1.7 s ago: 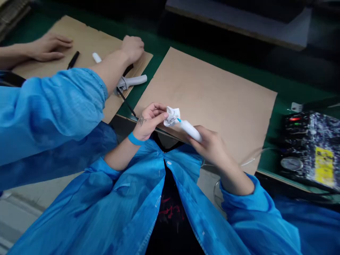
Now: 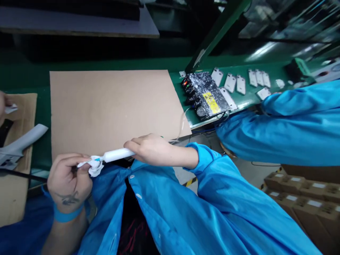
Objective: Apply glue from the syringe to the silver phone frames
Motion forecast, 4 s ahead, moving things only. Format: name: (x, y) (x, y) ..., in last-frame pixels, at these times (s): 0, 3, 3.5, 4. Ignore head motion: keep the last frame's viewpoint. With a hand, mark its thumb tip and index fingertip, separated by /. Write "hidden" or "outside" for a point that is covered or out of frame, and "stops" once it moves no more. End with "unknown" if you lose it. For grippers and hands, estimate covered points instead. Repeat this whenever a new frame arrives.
white glue syringe with blue tip: (123, 153) (133, 109) (138, 110) (138, 110)
crumpled white tissue: (93, 166) (157, 97) stops
left hand: (87, 158)/(89, 163) (53, 111)/(44, 100) (9, 154)/(16, 145) (31, 172)/(41, 170)
right hand: (130, 151)/(127, 148) (123, 109)/(123, 103) (128, 94)/(123, 87) (73, 25)/(70, 13)

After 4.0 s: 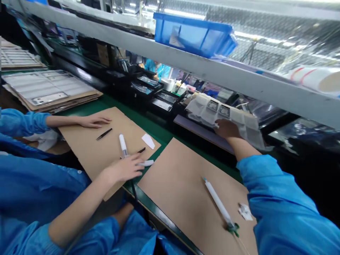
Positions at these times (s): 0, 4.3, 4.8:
left hand: (134, 168)/(137, 171) (103, 144)/(104, 143) unknown
right hand: (211, 129)/(213, 125) (196, 138)/(201, 140) (174, 169)/(180, 158)

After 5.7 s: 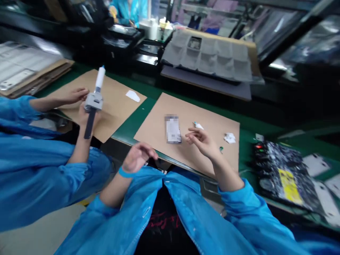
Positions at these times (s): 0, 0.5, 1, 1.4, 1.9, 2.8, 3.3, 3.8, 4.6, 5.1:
white glue syringe with blue tip: (205, 134) (205, 134) (212, 132) (224, 147) outside (224, 115) (222, 118) (219, 119) (214, 121) (213, 121)
silver phone frame: (173, 130) (173, 127) (177, 135) (167, 145) (148, 159) (176, 122) (179, 122) (181, 124) (187, 133) (187, 134)
left hand: (143, 150)/(154, 149) (170, 128)/(165, 118) (181, 135)/(173, 119) (170, 145)/(168, 131) (147, 147)/(152, 140) (187, 114)/(183, 115) (183, 114)/(181, 111) (183, 116)/(184, 110) (191, 125)/(191, 119) (193, 125)/(192, 120)
right hand: (189, 135)/(189, 130) (208, 147)/(216, 141) (204, 132)/(210, 131) (221, 141)/(221, 144) (307, 199)/outside (217, 108)/(214, 116) (209, 115)/(210, 117) unknown

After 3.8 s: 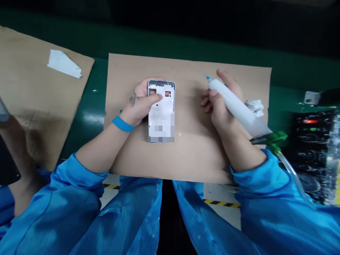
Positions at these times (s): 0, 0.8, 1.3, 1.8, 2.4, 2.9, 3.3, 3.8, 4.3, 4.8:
white glue syringe with blue tip: (235, 109) (235, 126) (233, 128) (235, 124) (240, 122) (235, 125) (234, 124) (232, 124) stops
silver phone frame: (161, 111) (174, 126) (174, 128) (174, 128) (175, 137) stops
left hand: (162, 98)/(163, 82) (179, 114)/(177, 99) (182, 115)/(179, 101) (176, 116)/(173, 99) (172, 127)/(171, 113) (171, 129)/(170, 113) stops

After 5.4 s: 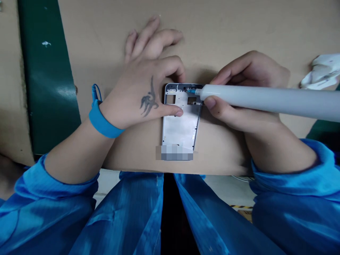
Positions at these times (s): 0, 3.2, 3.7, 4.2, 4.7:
white glue syringe with blue tip: (274, 100) (248, 95) outside (330, 98) (306, 110)
silver phone frame: (181, 121) (206, 117) (198, 129) (170, 123) (174, 123)
left hand: (181, 115)/(177, 87) (180, 81)/(177, 20) (179, 121)/(171, 86) (179, 119)/(167, 81) (176, 110)/(167, 84)
right hand: (195, 114)/(211, 89) (203, 68)/(213, 26) (256, 54)/(243, 39) (213, 85)/(213, 71) (194, 95)/(200, 85)

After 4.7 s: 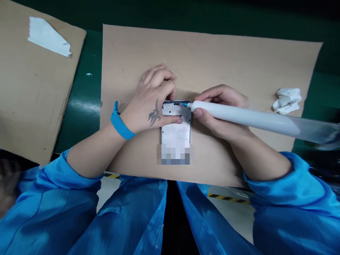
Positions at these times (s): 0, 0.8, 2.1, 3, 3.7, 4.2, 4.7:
white glue syringe with blue tip: (263, 122) (257, 117) (250, 119) (255, 117) (254, 117) (252, 117) (252, 116)
right hand: (189, 109)/(194, 103) (187, 113)/(195, 105) (181, 118)/(190, 107) (183, 115)/(192, 106) (183, 115)/(192, 105) (184, 113)/(191, 103) (187, 110)/(194, 104)

